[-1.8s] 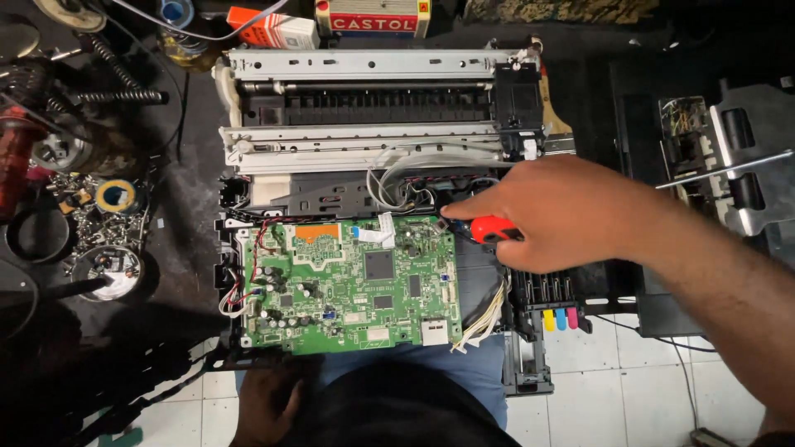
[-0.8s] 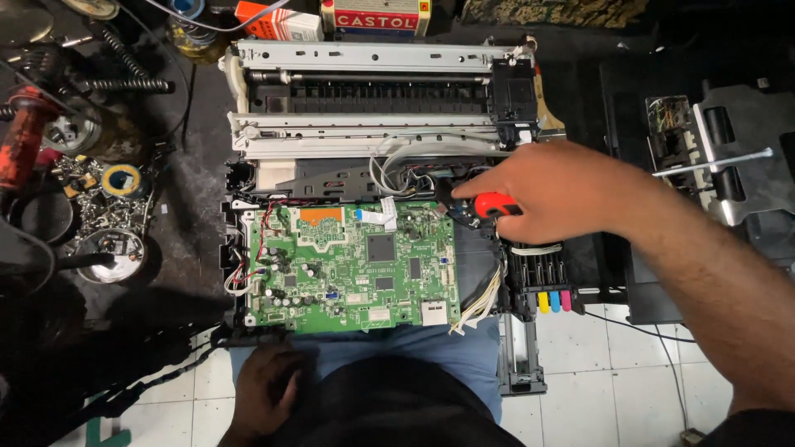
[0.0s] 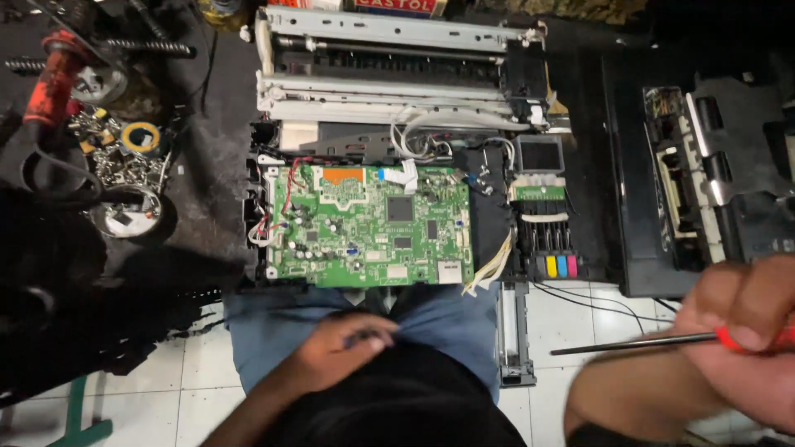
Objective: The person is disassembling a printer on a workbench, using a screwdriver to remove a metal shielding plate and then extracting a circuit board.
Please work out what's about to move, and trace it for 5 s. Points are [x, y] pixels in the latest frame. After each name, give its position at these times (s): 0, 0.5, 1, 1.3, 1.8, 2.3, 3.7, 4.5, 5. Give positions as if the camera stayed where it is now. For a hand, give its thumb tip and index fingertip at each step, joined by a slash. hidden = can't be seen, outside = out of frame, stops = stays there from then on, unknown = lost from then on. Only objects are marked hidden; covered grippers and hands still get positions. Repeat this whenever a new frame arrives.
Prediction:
red-handled screwdriver: [739, 338] [604, 328] [541, 253] [515, 272] [480, 308] [545, 238] [498, 206] [500, 212] [500, 212]
left hand: [380, 343]/[396, 332] [410, 348]/[428, 327] [278, 290]/[265, 259] [271, 262]/[265, 231] [301, 190]/[284, 167] [291, 177]/[303, 178] [302, 172]/[310, 156] [288, 177]/[306, 172] [284, 169]/[318, 161]
right hand: outside/[787, 346] [579, 341]/[586, 310] [527, 263]/[513, 232] [488, 269]/[491, 236] [477, 284]/[451, 252] [409, 252]/[361, 196] [381, 240]/[385, 240] stops

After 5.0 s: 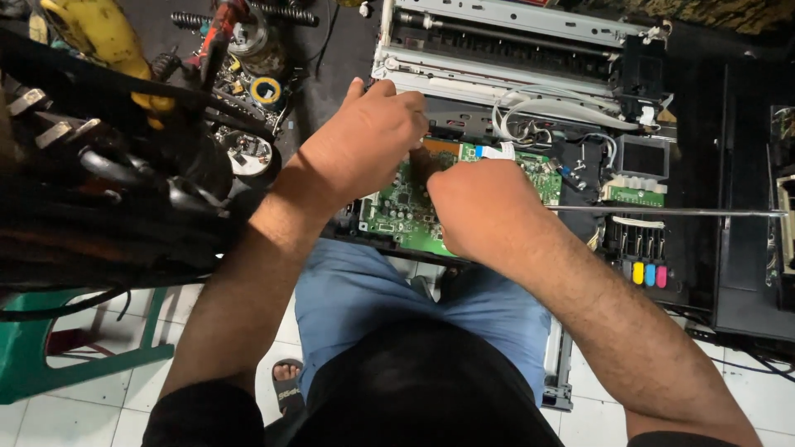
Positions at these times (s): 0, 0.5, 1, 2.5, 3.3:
red-handled screwdriver: [594, 209] [607, 215] [444, 161] [430, 147] [430, 147]
left hand: [380, 140]/[411, 138] [403, 156]/[398, 146] [398, 195]/[409, 198] [388, 205]/[374, 171] [404, 210]/[380, 157]
right hand: [467, 220]/[462, 218] [454, 209]/[446, 173] [457, 179]/[436, 132] [417, 162]/[414, 151] [404, 152]/[409, 159]

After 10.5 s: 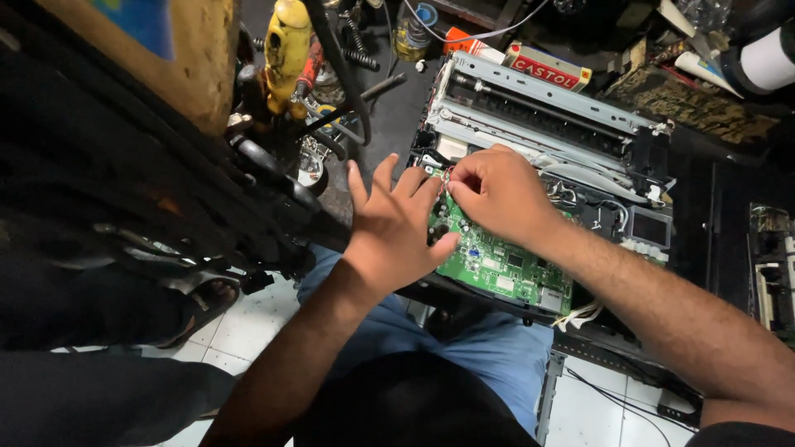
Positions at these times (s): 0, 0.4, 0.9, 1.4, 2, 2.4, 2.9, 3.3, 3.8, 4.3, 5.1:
left hand: [455, 240]/[433, 188] [457, 239]/[434, 187] [444, 236]/[416, 194] [438, 234]/[416, 206] [441, 231]/[416, 203] [422, 214]/[413, 211] [419, 221]/[404, 198] [424, 224]/[400, 195] [419, 233]/[415, 219] [422, 224]/[415, 223] [421, 202]/[419, 209]
right hand: [448, 188]/[453, 193] [452, 174]/[454, 180] [446, 193]/[446, 178] [438, 211]/[441, 204] [443, 213]/[451, 208] [449, 194]/[454, 197] [429, 212]/[431, 214] [431, 212]/[432, 215] [438, 188]/[434, 175] [452, 237]/[438, 230] [457, 236]/[448, 233]

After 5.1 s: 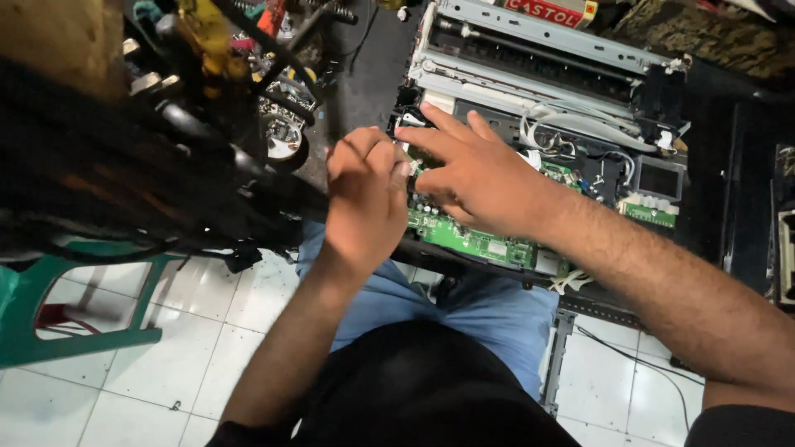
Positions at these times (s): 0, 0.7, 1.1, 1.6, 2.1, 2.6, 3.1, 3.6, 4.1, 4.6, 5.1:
red-handled screwdriver: [518, 200] [518, 200] [530, 193] outside [702, 204] [696, 198] stops
green circuit board: [482, 236] [482, 236] [482, 236] [482, 236] [482, 236] [482, 236] [482, 236] [482, 236] [487, 202] [498, 201] [515, 213]
left hand: [400, 165]/[399, 173] [406, 175]/[411, 143] [396, 176]/[409, 169] [400, 181]/[410, 170] [431, 187]/[460, 159] [419, 149]/[436, 148] [442, 176]/[445, 147] [417, 220]/[400, 177] [439, 214]/[410, 180] [418, 193]/[403, 176] [440, 262]/[439, 187]
right hand: [441, 200]/[432, 197] [556, 252]/[560, 218] [578, 227]/[586, 227] outside [692, 255]/[696, 245] [694, 260]/[708, 245] [539, 300]/[591, 231] [528, 277]/[574, 223] [534, 278]/[559, 238] [559, 262]/[579, 236] [608, 264]/[614, 233]

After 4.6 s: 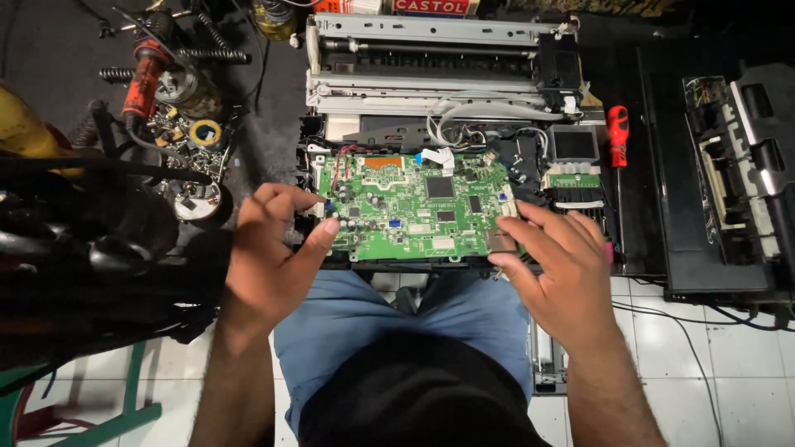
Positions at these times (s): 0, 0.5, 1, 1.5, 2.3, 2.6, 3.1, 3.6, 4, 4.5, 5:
green circuit board: [417, 209] [425, 221] [460, 221] [492, 207] [776, 178] outside outside outside stops
left hand: [332, 223]/[317, 209] [360, 290]/[340, 217] [343, 203]/[348, 169] [379, 214]/[347, 232] [389, 327]/[367, 255] [367, 351]/[375, 348] [329, 339]/[344, 328] [329, 344]/[344, 330] [334, 355]/[336, 321] [333, 345]/[341, 317] [335, 344]/[344, 315]
right hand: [491, 252]/[502, 224] [523, 249]/[527, 215] [586, 232]/[549, 204] [674, 201]/[648, 185] outside outside outside/[778, 167] [784, 231]/[782, 168] outside [614, 184]/[603, 187] [615, 202]/[634, 190]

